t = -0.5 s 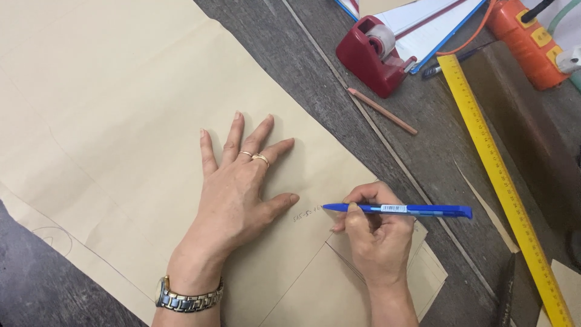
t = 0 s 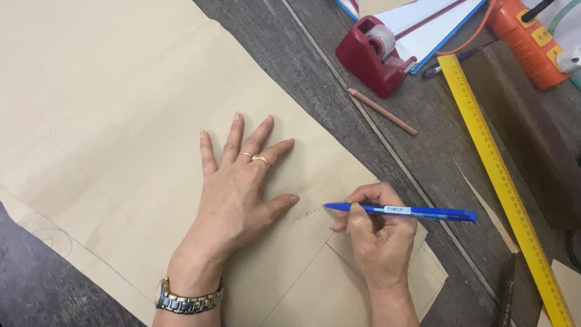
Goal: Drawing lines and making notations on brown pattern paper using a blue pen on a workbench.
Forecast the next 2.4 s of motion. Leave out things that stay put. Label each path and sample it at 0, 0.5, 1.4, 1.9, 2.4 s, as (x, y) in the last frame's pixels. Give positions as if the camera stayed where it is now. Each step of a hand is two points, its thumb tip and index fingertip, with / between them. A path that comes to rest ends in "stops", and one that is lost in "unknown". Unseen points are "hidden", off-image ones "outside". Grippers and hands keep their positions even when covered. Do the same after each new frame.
blue ballpoint pen: (400, 212) (410, 210) (413, 213) (440, 244) (546, 293)
left hand: (293, 202)/(290, 145) (298, 197)/(290, 144) (303, 173)/(288, 131) (302, 178)/(287, 132) (298, 173)/(285, 126)
right hand: (355, 205)/(349, 204) (366, 199)/(360, 196) (413, 184)/(399, 174) (429, 214)/(428, 209) (516, 295)/(539, 280)

